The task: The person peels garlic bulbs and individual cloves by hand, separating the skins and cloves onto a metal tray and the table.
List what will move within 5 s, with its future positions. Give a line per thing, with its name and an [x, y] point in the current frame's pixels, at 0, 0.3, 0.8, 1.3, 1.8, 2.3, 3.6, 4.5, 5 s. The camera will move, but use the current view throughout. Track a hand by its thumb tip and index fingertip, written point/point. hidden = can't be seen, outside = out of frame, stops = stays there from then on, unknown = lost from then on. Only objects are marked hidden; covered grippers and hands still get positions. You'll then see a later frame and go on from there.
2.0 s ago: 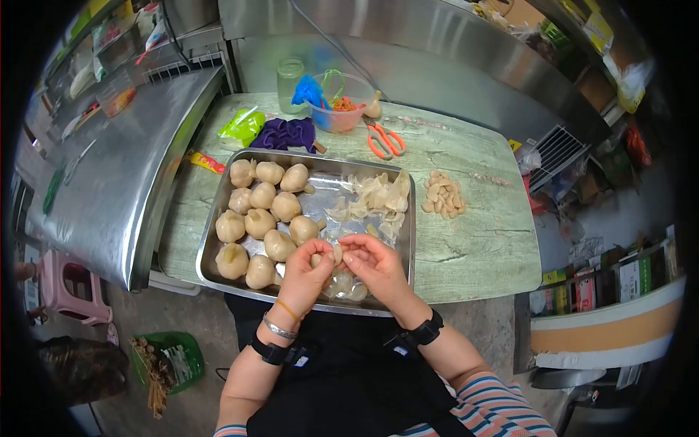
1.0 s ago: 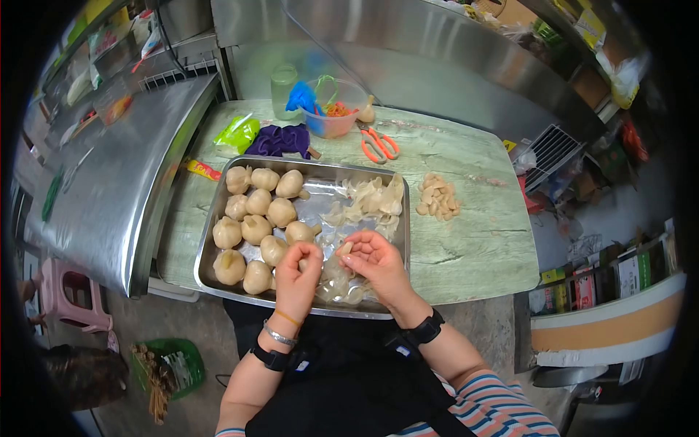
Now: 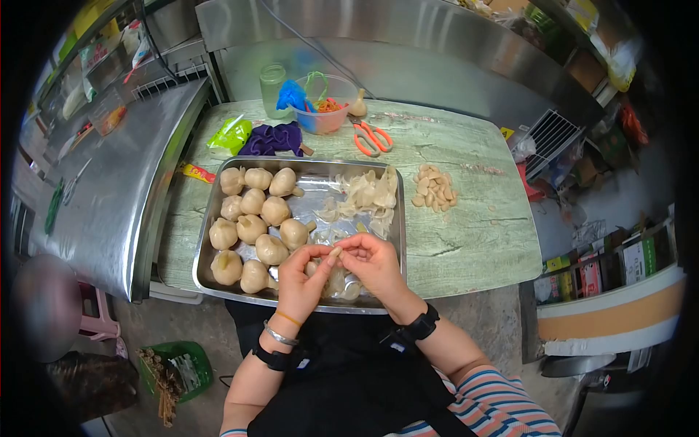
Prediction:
garlic clove: [335, 252] [331, 252] [340, 257] [338, 254] [336, 251] [329, 311] hidden hidden hidden
loose garlic skins: [342, 285] [342, 285] [342, 285] [342, 285] [342, 285] [342, 285] [342, 285] [342, 285] [326, 278]
left hand: [333, 255]/[329, 250] [326, 253]/[327, 247] [337, 261]/[333, 249] [313, 242]/[320, 242] [321, 251]/[324, 248] [321, 251]/[322, 248] [364, 277]/[359, 260] [314, 261]/[315, 261] [274, 263]/[279, 259]
right hand: [342, 253]/[338, 243] [339, 252]/[337, 245] [341, 256]/[339, 252] [347, 254]/[348, 249] [340, 254]/[339, 243] [342, 304]/[336, 296] [340, 242]/[323, 241] [482, 166]/[468, 160] [343, 285]/[326, 272]

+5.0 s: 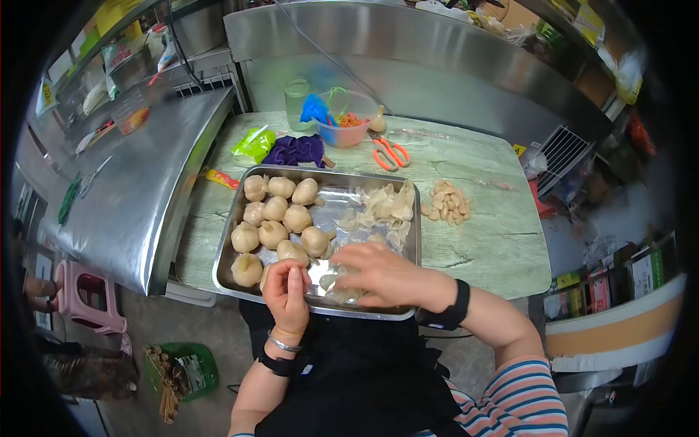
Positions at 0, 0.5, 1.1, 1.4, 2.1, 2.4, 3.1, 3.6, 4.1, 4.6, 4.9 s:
whole garlic bulb: [315, 240] [315, 240] [356, 239] [351, 259] hidden hidden hidden hidden [375, 253] [358, 273] [358, 272]
loose garlic skins: [343, 284] [357, 253] [374, 216] stops
left hand: [296, 266]/[300, 262] [278, 261]/[282, 255] [289, 263]/[288, 255] [346, 274]/[343, 252] [345, 270]/[346, 264] [347, 269]/[344, 266] [349, 268]/[344, 263] [348, 265]/[345, 261] [320, 247]/[320, 241] [353, 269]/[352, 256] [350, 264]/[348, 259]
right hand: [359, 290]/[344, 277] [347, 234]/[332, 220] [355, 248]/[348, 228] [355, 240]/[349, 256] [357, 266]/[359, 255] [358, 269]/[360, 260] [357, 266]/[361, 258] [360, 264]/[363, 258] [393, 251]/[397, 244] [363, 262]/[367, 251] [362, 262]/[366, 252]

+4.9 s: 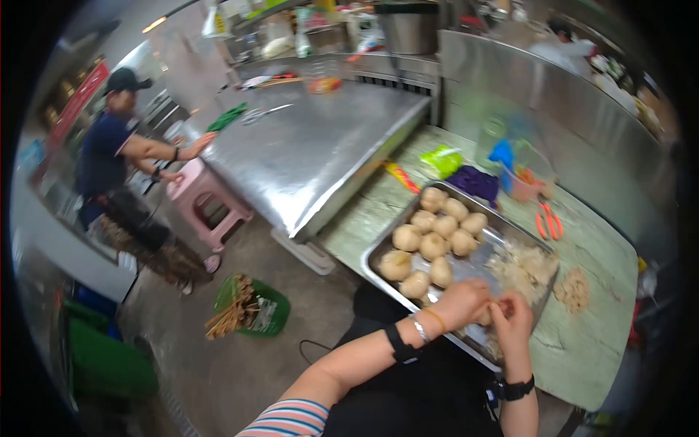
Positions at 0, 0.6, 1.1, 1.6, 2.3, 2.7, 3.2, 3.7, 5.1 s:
whole garlic bulb: [485, 314] [484, 304] [501, 302] [490, 312] [495, 303] [512, 294] [495, 294] [502, 291] [489, 297]
left hand: [485, 304]/[486, 299] [478, 274]/[479, 274] [493, 294]/[501, 281] [488, 298]/[488, 297] [483, 280]/[480, 281] [491, 277]/[492, 264] [486, 302]/[485, 289] [477, 285]/[483, 287] [493, 309]/[490, 288]
right hand: [494, 307]/[502, 299] [496, 311]/[503, 309] [507, 305]/[515, 293] [496, 304]/[502, 296] [502, 311]/[509, 310] [525, 298]/[530, 296] [496, 310]/[504, 304] [518, 286]/[518, 287] [500, 301]/[508, 286]

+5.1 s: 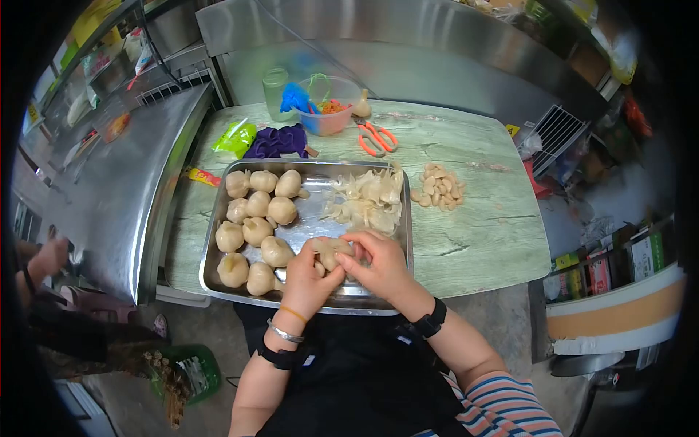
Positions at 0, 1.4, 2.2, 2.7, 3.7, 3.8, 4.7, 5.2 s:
whole garlic bulb: [332, 253] [335, 251] [357, 276] [330, 248] [312, 244] [315, 246] [320, 252] [331, 262]
left hand: [345, 261]/[329, 242] [347, 264]/[339, 234] [352, 288]/[356, 247] [340, 262]/[332, 237] [328, 250]/[321, 241] [330, 247]/[324, 238] [335, 258]/[328, 242] [344, 272]/[338, 256]
right hand: [345, 251]/[347, 231] [344, 248]/[344, 234] [364, 241]/[363, 247] [340, 246]/[342, 238] [351, 235]/[342, 239] [355, 238]/[349, 240] [366, 267]/[353, 269] [344, 260]/[341, 244]

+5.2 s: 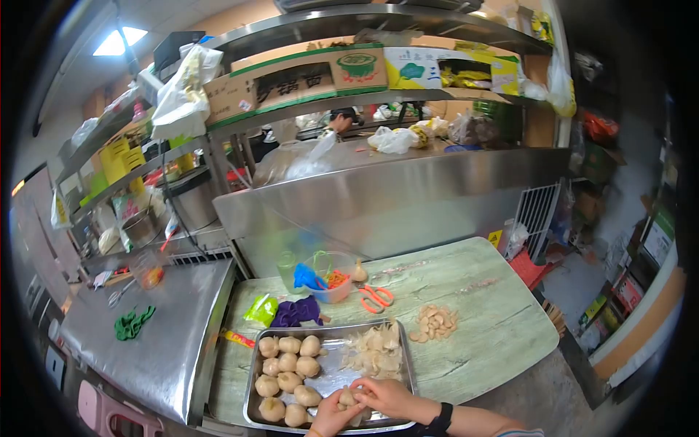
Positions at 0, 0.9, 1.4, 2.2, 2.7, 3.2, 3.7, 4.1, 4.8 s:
whole garlic bulb: [349, 398] [347, 399] [340, 399] [338, 395] [349, 399] [342, 396] [342, 393] [345, 383] [336, 376]
left hand: [361, 403]/[356, 393] [364, 402]/[358, 394] [356, 399]/[352, 390] [353, 395]/[346, 388] [364, 400]/[357, 391] [357, 397]/[348, 389] [358, 399]/[349, 389] [354, 394]/[341, 377] [353, 394]/[348, 384]
right hand: [357, 394]/[354, 384] [366, 377]/[356, 383] [367, 382]/[353, 379] [370, 379]/[363, 378] [361, 378]/[357, 385] [422, 313]/[422, 312] [350, 403]/[340, 384] [362, 382]/[354, 374] [358, 398]/[356, 389]

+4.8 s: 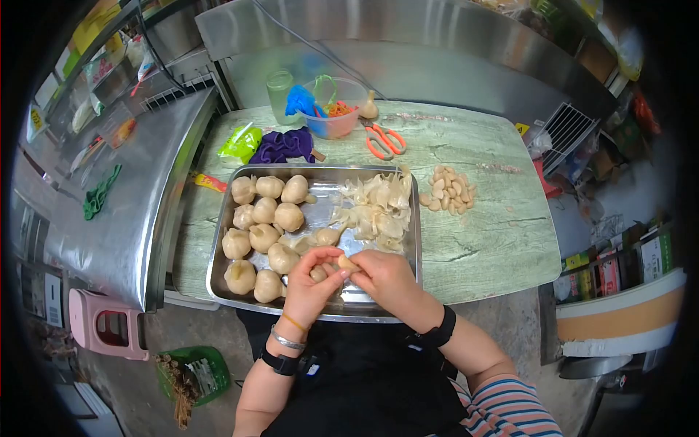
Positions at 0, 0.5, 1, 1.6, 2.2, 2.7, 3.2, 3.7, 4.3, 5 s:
garlic clove: [347, 264] [339, 260] [335, 264] [367, 276] [418, 164] stops
garlic clove: [318, 273] [311, 270] [316, 272] [317, 277] [318, 281] [326, 257] [341, 263] [344, 266] [337, 265] [328, 259]
left hand: [346, 267]/[340, 251] [335, 262]/[333, 245] [344, 265]/[337, 260] [342, 261]/[340, 234] [347, 272]/[341, 248] [331, 261]/[326, 244] [331, 259]/[339, 252] [337, 261]/[345, 256] [336, 259]/[340, 252] [319, 249]/[335, 253]
right hand: [350, 272]/[349, 260] [351, 269]/[347, 264] [355, 264]/[357, 257] [345, 285]/[341, 270] [395, 193]/[367, 201] [352, 252]/[343, 242] [353, 263]/[348, 258] [352, 267]/[354, 265] [344, 263]/[347, 262] [350, 255]/[347, 255]

